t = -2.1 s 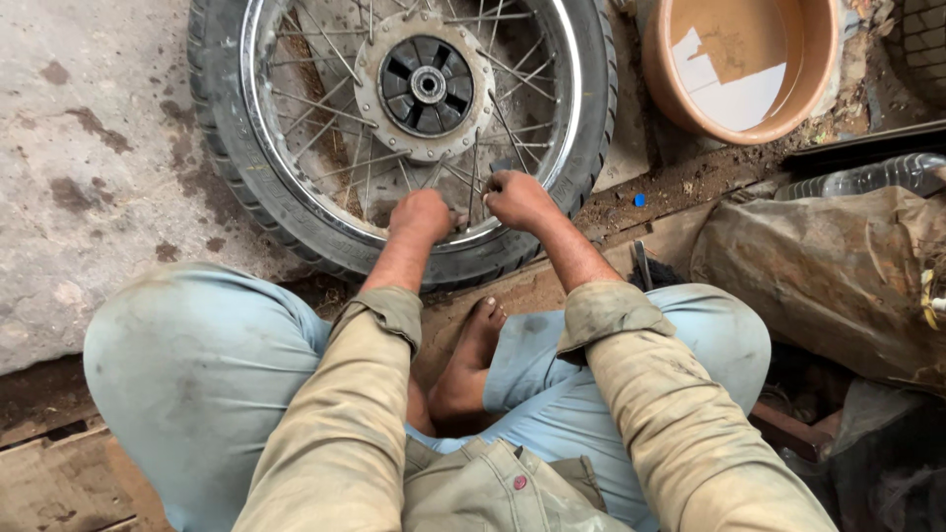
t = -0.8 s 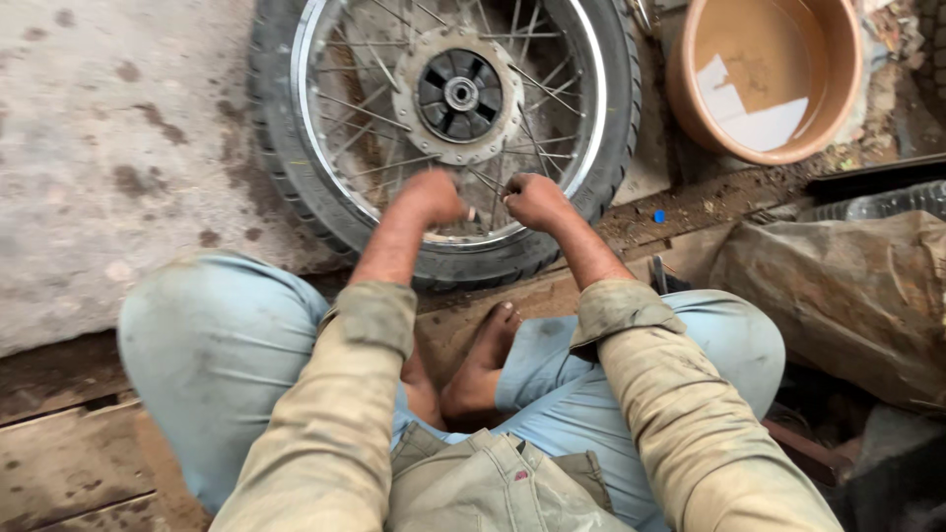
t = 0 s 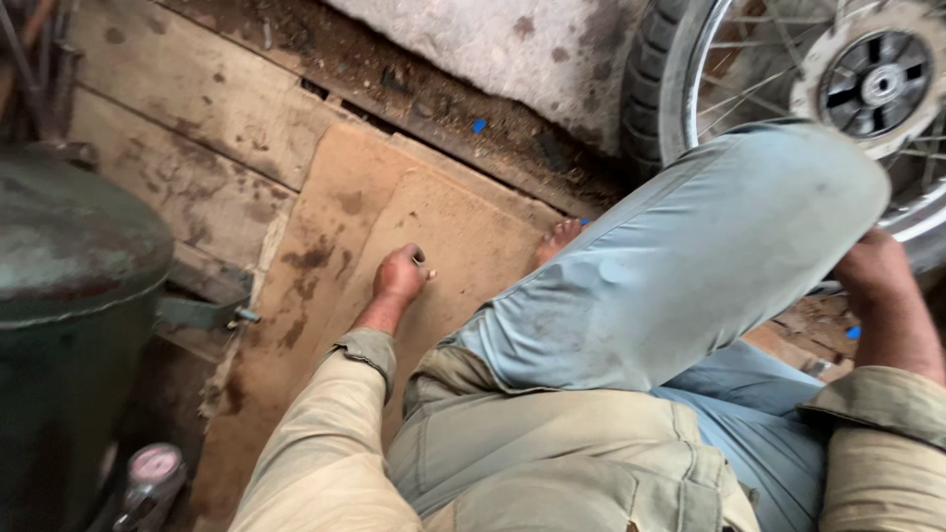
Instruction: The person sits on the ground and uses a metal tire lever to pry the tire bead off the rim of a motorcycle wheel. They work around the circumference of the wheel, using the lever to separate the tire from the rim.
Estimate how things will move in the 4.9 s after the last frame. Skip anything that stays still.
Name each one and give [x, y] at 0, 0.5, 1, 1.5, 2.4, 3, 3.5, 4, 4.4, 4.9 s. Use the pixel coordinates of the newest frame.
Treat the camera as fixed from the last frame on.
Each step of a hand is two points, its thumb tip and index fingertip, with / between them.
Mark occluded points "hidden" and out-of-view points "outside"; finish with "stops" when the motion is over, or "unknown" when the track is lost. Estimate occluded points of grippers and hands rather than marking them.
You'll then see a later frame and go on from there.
small metal hand tool: [427, 272] [448, 58] hidden hidden hidden [794, 209] [784, 221] hidden hidden hidden
left hand: [424, 262]/[417, 254] [420, 75]/[412, 69] [831, 178]/[831, 172] [782, 201]/[767, 194] [765, 200]/[762, 191] [814, 203]/[803, 202] [789, 199]/[790, 187] [779, 203]/[786, 189] [775, 206]/[779, 195] [784, 208]/[772, 195]
right hand: [816, 231]/[820, 218] outside outside outside [912, 219]/[922, 200] [848, 192]/[837, 186] [804, 198]/[792, 206] [808, 201]/[795, 216] stops

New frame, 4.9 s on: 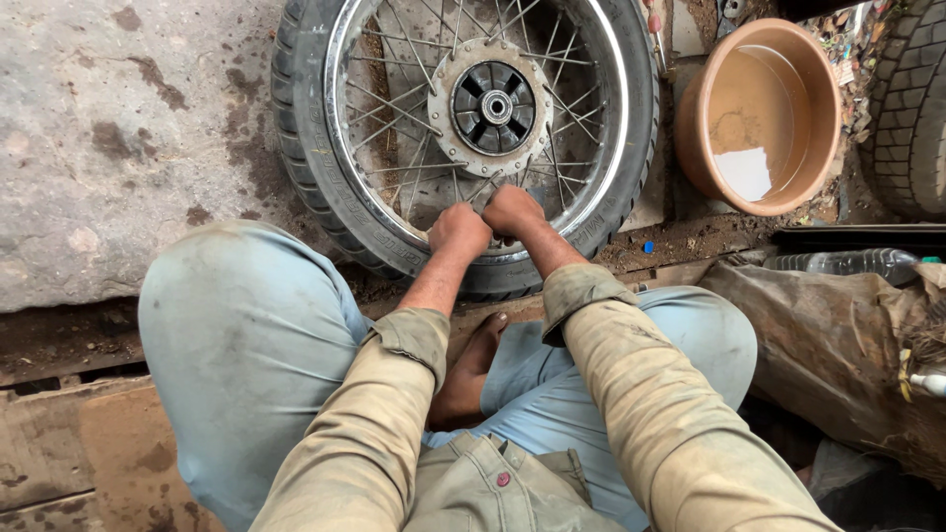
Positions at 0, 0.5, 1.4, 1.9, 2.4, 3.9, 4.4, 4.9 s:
left hand: [481, 226]/[471, 220] [472, 225]/[471, 230] [478, 225]/[463, 225] [468, 219]/[464, 232] [461, 218]/[456, 214] [475, 219]/[462, 237] [473, 218]/[458, 215] [477, 218]/[463, 217]
right hand: [490, 213]/[493, 228] [488, 219]/[495, 216] [492, 215]/[469, 198] [503, 219]/[462, 197] [506, 218]/[463, 193] [547, 213]/[529, 205] [497, 219]/[476, 193] [496, 221]/[471, 197]

